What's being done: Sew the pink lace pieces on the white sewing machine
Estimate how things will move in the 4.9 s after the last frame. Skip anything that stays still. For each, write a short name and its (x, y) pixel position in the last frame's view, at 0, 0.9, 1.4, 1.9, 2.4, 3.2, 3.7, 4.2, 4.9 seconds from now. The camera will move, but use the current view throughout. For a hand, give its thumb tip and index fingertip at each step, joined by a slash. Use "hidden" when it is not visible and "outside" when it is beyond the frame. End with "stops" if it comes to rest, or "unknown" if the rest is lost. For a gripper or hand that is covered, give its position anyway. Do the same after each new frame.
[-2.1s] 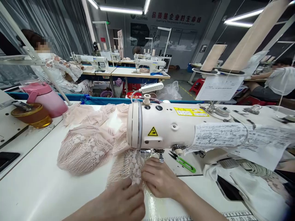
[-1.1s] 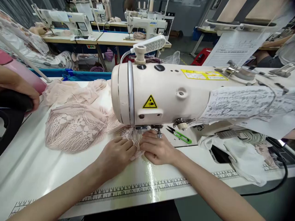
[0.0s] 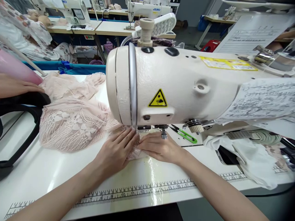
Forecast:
left hand: (134, 150)/(140, 135) (137, 147)/(141, 134) (136, 148)/(141, 137) (131, 144)/(135, 138) (129, 142)/(134, 134) (134, 142)/(139, 131) (134, 144)/(141, 137) (131, 141)/(134, 140) (130, 140)/(137, 133)
right hand: (143, 150)/(136, 147) (144, 142)/(142, 140) (145, 142)/(141, 140) (141, 142)/(136, 145) (142, 139)/(136, 141) (145, 135)/(141, 133) (146, 135)/(141, 131) (141, 138)/(136, 138) (139, 139)/(136, 141)

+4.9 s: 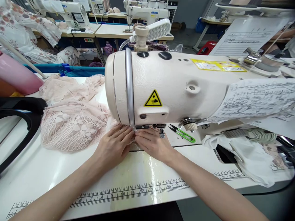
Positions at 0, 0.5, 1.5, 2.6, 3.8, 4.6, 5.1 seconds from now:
right hand: (138, 139)/(136, 141) (141, 137)/(139, 137) (143, 133)/(141, 132) (140, 137)/(135, 139) (144, 132)/(140, 133) (144, 133)/(139, 130) (141, 137)/(138, 133)

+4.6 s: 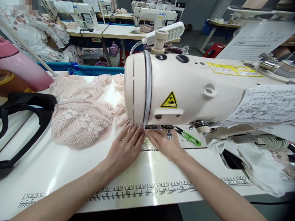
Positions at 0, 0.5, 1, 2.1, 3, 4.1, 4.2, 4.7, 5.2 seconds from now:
left hand: (140, 142)/(144, 133) (138, 140)/(141, 133) (138, 138)/(140, 131) (137, 137)/(139, 127) (102, 137)/(109, 138) (138, 140)/(143, 130) stops

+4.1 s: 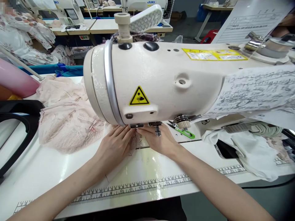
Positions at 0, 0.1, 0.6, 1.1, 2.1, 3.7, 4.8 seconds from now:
left hand: (129, 139)/(134, 128) (129, 138)/(135, 128) (128, 137)/(135, 128) (128, 137)/(134, 127) (122, 140)/(127, 141) (120, 140)/(134, 130) (125, 139)/(135, 128)
right hand: (143, 131)/(137, 132) (144, 130)/(136, 132) (142, 131)/(137, 132) (142, 130)/(137, 130) (139, 141)/(138, 147) (137, 140)/(132, 142) (144, 136)/(138, 133)

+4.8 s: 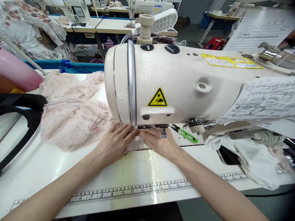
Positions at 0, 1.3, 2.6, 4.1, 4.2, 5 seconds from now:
left hand: (128, 140)/(139, 129) (122, 141)/(135, 131) (135, 141)/(137, 129) (130, 145)/(131, 146) (131, 146)/(131, 148) (130, 148)/(140, 133)
right hand: (147, 137)/(141, 134) (142, 137)/(136, 139) (144, 135)/(141, 129) (137, 145)/(138, 145) (136, 147)/(137, 148) (136, 149)/(135, 152)

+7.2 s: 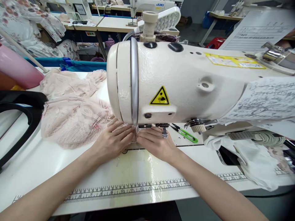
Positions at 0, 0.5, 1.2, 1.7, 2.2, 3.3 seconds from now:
left hand: (130, 138)/(135, 134) (131, 134)/(132, 132) (130, 135)/(136, 128) (133, 136)/(137, 128) (132, 136)/(136, 130) (133, 134)/(136, 128)
right hand: (145, 137)/(139, 141) (142, 136)/(136, 140) (147, 132)/(140, 133) (144, 133)/(139, 126) stops

